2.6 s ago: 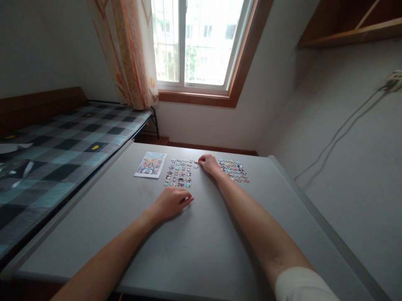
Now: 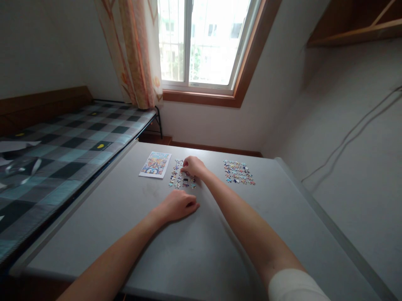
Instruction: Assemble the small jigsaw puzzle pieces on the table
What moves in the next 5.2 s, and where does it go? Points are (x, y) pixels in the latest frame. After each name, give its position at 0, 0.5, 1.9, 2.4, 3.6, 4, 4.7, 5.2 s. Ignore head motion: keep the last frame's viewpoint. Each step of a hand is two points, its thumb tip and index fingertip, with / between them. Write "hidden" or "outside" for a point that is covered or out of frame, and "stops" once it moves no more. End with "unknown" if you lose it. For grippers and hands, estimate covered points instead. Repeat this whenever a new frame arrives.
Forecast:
teal jigsaw piece: (182, 170) (181, 166) (195, 184) stops
left hand: (198, 205)/(189, 209) (198, 205)/(189, 209) (194, 187)/(191, 189) (194, 186)/(190, 190) (197, 191)/(194, 185) stops
right hand: (181, 171)/(184, 169) (181, 168)/(181, 166) (199, 188)/(198, 185) stops

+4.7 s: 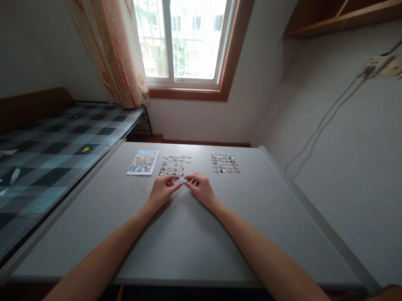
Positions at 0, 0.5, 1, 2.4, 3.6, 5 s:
teal jigsaw piece: (182, 179) (180, 179) (181, 179) (193, 177) stops
left hand: (184, 183)/(181, 180) (182, 182)/(179, 179) (183, 183)/(179, 180) (182, 187)/(181, 188) (182, 188)/(181, 188) (178, 187)/(172, 193)
right hand: (184, 182)/(183, 180) (184, 182)/(183, 180) (184, 183)/(183, 180) (194, 178)/(194, 176) (190, 178)/(189, 176) (190, 178)/(190, 176)

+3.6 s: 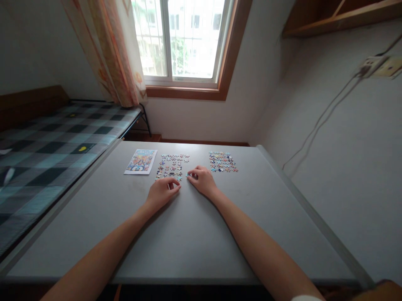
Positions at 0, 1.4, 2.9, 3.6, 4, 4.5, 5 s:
left hand: (180, 187)/(179, 187) (176, 186)/(170, 192) stops

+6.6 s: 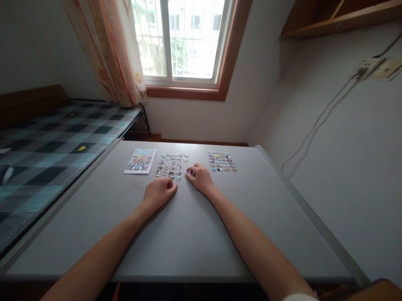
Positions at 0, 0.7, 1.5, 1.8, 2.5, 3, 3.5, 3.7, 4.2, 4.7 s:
right hand: (186, 174)/(186, 172) (198, 174)/(195, 174) (196, 177)/(192, 177) stops

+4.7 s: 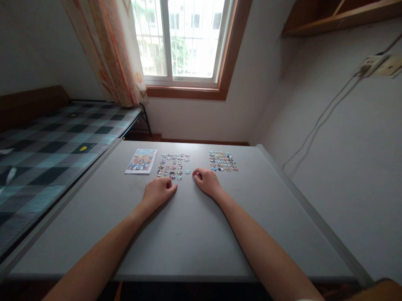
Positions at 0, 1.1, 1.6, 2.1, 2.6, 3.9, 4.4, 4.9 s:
right hand: (197, 176)/(193, 176) (197, 176)/(193, 176) (197, 176)/(193, 176) (197, 176)/(193, 176) (197, 176)/(193, 176) (180, 155)/(180, 155) stops

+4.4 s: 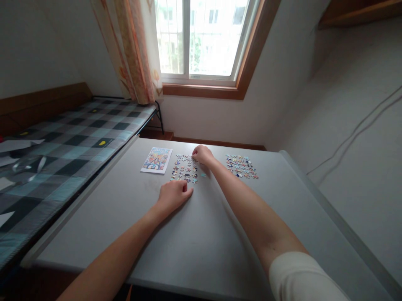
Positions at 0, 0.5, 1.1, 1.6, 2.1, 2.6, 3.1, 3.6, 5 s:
light blue jigsaw piece: (193, 157) (193, 157) (194, 156) (208, 179) (206, 184) (204, 186) stops
left hand: (192, 189)/(184, 194) (192, 189)/(185, 194) (192, 188)/(184, 194) (196, 187)/(188, 193) (200, 187)/(198, 187) (200, 187)/(197, 186) stops
right hand: (194, 157)/(193, 156) (194, 157)/(193, 156) (195, 157)/(195, 156) (208, 180)/(207, 178) (206, 185)/(202, 183) (204, 186)/(200, 183) (205, 185)/(201, 180) (204, 185)/(203, 185) (205, 185)/(203, 185)

